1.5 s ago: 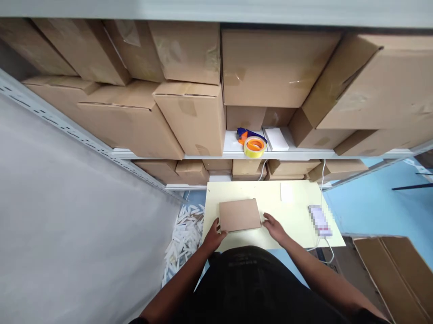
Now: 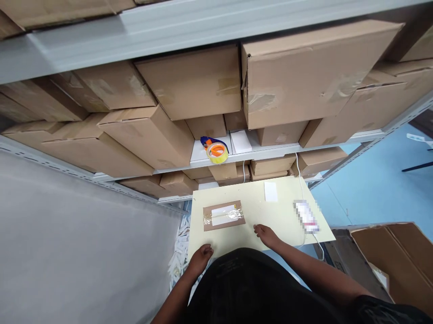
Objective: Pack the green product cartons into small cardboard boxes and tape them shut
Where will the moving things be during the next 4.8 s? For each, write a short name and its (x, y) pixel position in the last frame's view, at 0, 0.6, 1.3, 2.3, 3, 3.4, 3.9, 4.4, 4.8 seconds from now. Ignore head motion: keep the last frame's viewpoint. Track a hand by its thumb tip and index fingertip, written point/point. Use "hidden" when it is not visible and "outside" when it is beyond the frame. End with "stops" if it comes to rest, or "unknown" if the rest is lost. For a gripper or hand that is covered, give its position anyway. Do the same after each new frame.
white adhesive label: (271, 192) (271, 192) (271, 192) (271, 192) (270, 188) (271, 189) (275, 196) (275, 199) (276, 200)
stack of white labels: (271, 192) (271, 192) (271, 192) (271, 192) (271, 192) (271, 189) (274, 196) (274, 200) (274, 201)
left hand: (214, 249)/(212, 245) (209, 254)/(212, 250) (259, 219)/(260, 218) (270, 198)/(272, 199) (272, 198)/(271, 197) (270, 197)/(271, 198) (277, 198)/(273, 194) (270, 194)/(269, 193) (268, 196)/(268, 198)
right hand: (255, 225)/(254, 233) (255, 245)/(257, 255) (272, 245)/(271, 254) (301, 229)/(296, 233) (297, 225)/(294, 228) (297, 224)/(293, 227) (292, 223)/(289, 227) (286, 221)/(284, 224) (283, 219)/(281, 218)

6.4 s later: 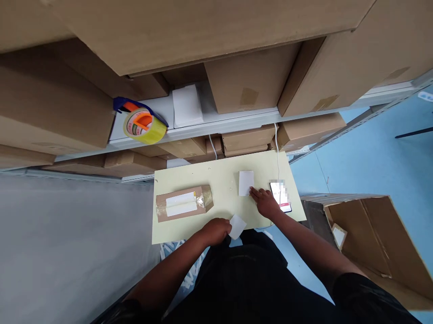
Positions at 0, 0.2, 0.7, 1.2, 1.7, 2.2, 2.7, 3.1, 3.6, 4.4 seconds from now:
white adhesive label: (237, 226) (228, 221) (183, 219) (125, 268) (116, 282) (105, 318) (117, 321) (121, 312) (102, 279) (130, 251)
left hand: (225, 232)/(227, 233) (222, 225)/(223, 228) (179, 234)/(182, 222) (89, 297)/(118, 276) (56, 311)/(87, 295) (61, 302)/(73, 298) (74, 311)/(81, 307) (86, 302)/(91, 300) (101, 286)/(103, 286) (110, 263)/(113, 268)
right hand: (260, 202)/(250, 191) (256, 204)/(251, 192) (204, 231)/(200, 214) (149, 260)/(151, 251) (105, 296)/(130, 278) (106, 317)/(134, 300) (122, 313)/(145, 301) (123, 307)/(144, 297) (99, 289)/(113, 278) (134, 246)/(147, 247)

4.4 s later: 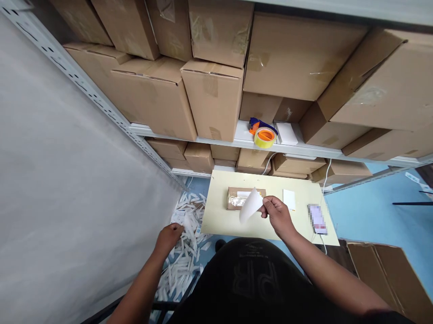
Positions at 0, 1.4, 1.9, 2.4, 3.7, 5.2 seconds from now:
small taped cardboard box: (242, 198) (242, 198) (242, 198) (242, 198) (264, 195) outside
white adhesive label: (251, 205) (250, 197) (248, 195) (248, 197) (265, 196) outside
left hand: (181, 228)/(182, 234) (241, 194)/(240, 200) (237, 197)/(235, 189) (241, 202)/(239, 189) (248, 198)/(244, 189) outside
right hand: (264, 199)/(263, 206) (262, 197)/(264, 204) (260, 197)/(263, 195) (259, 201)/(259, 190) (284, 209)/(278, 203) outside

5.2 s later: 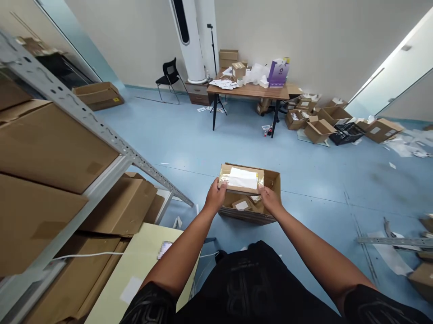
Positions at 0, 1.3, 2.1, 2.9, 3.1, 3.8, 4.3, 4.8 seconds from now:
left hand: (225, 183)/(223, 178) outside unknown
right hand: (261, 186)/(258, 187) (205, 284)/(208, 280) outside unknown

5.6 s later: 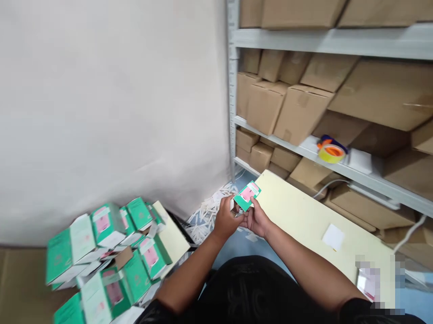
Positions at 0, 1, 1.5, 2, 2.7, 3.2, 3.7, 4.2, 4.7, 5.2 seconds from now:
green product carton: (248, 195) (308, 199) (294, 199) (296, 202) (288, 200) (291, 198) stops
pale blue bottle: hidden (306, 198) (293, 199) (297, 199) (307, 175) (324, 186) (324, 187) (297, 180) (285, 180) (283, 175)
left hand: (239, 213)/(236, 197) (297, 198)/(303, 194) (290, 200)/(293, 196) (293, 203)/(293, 198) (299, 168)/(296, 164) (320, 168)/(320, 169) (334, 183)/(323, 179) (302, 183)/(296, 174) (289, 182)/(284, 171) (286, 181)/(285, 173)

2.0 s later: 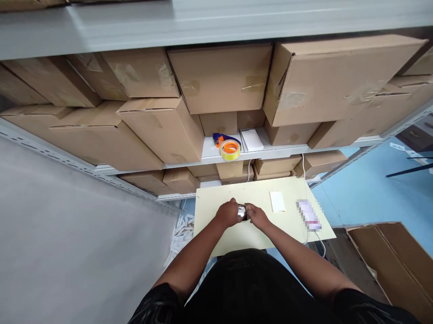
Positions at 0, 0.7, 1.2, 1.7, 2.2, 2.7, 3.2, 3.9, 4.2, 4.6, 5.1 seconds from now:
green product carton: (242, 213) (235, 219) stops
pale blue bottle: (241, 211) (227, 204) (247, 208) (247, 213) (221, 225) (214, 224) (207, 223) (260, 215) (243, 204) (240, 207) (241, 213)
left hand: (241, 219)/(237, 212) (215, 204)/(210, 200) (230, 200)/(233, 190) (250, 213)/(241, 200) (225, 232)/(216, 214) (216, 231)/(206, 212) (213, 234)/(208, 215) (225, 217)/(220, 215) (235, 218)/(230, 214) stops
right hand: (246, 211)/(243, 206) (243, 227)/(241, 205) (262, 216)/(251, 210) (266, 232)/(259, 217) (227, 257)/(233, 232) (211, 252)/(226, 231) (219, 242)/(222, 225) (271, 202)/(274, 191) (254, 197)/(261, 184) (245, 207)/(252, 191) (243, 219)/(244, 201)

